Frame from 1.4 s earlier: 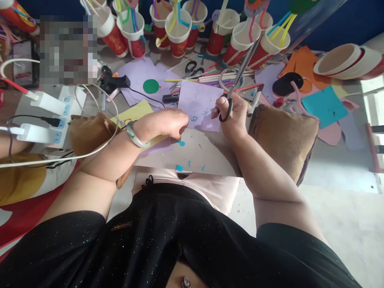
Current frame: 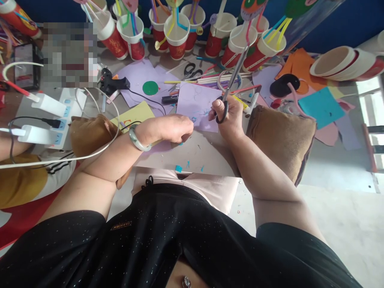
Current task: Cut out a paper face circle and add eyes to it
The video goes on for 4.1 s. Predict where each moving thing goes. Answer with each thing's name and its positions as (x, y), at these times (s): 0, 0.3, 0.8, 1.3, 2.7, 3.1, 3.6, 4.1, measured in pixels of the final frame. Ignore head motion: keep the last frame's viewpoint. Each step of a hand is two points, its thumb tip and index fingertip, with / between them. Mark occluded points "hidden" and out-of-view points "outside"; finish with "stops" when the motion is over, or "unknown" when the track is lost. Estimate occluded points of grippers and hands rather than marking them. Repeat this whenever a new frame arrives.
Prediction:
black-handled scissors: (227, 94) (226, 95) (234, 95) (240, 103) (239, 105) (211, 109) (209, 109) (208, 108)
small blue paper circle: (181, 144) (181, 144) (205, 111) (205, 110) (210, 107) (207, 86) (209, 90) (209, 90)
left hand: (176, 138)/(180, 144) (176, 140)/(180, 146) (203, 113)/(201, 111) (203, 114)/(202, 106) (206, 109)/(205, 113) (209, 89)/(200, 92) (214, 89)/(200, 100) (213, 89)/(201, 99)
right hand: (213, 100)/(215, 110) (212, 100)/(215, 111) (218, 101)/(216, 112) (201, 112)/(219, 111) (203, 109)/(220, 110) (201, 128)/(200, 122) (198, 125)/(198, 123) (197, 125)/(199, 125)

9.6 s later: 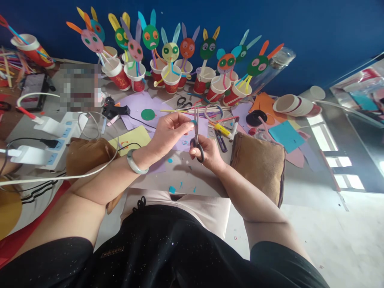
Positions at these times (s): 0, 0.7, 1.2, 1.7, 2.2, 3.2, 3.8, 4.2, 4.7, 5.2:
left hand: (193, 124)/(189, 127) (193, 124)/(188, 126) (196, 113)/(191, 125) (194, 124)/(190, 126) (195, 125)/(190, 127) (194, 115)/(190, 124) (194, 124)/(190, 126) stops

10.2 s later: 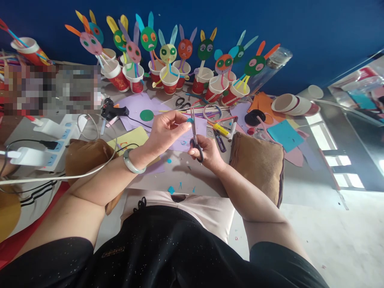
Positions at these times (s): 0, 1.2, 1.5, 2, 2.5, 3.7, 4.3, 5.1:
black-handled scissors: (194, 134) (193, 134) (193, 134) (193, 134) (193, 134) (208, 126) (208, 125) (237, 151)
small blue paper circle: (190, 120) (189, 119) (189, 119) (188, 118) (187, 117) hidden (172, 163) (172, 163)
left hand: (191, 124)/(185, 125) (189, 122)/(183, 123) (187, 121)/(184, 123) (185, 120)/(183, 123) (185, 119)/(183, 121) (175, 156)/(175, 159) (173, 144)/(170, 145) (175, 133)/(177, 137)
right hand: (185, 151)/(197, 149) (186, 151)/(196, 149) (185, 150)/(196, 149) (186, 151)/(196, 150) (185, 151)/(196, 150) (196, 135)/(202, 142) (194, 133)/(200, 141) (211, 145)/(212, 150)

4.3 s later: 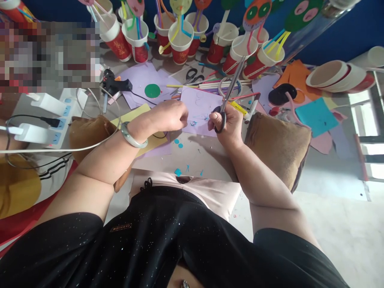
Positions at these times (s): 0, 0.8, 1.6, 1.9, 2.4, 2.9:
black-handled scissors: (226, 101) (259, 132) (211, 107) (228, 106) (221, 104) (214, 112)
left hand: (182, 124)/(179, 126) (185, 111)/(187, 116) (192, 122)/(191, 124) (191, 122)/(191, 125) (184, 124)/(192, 129) (181, 126)/(186, 137)
right hand: (208, 110)/(214, 120) (228, 124)/(226, 132) (198, 117)/(213, 114) (206, 131)/(217, 123) (203, 124)/(215, 117) (202, 124)/(214, 117)

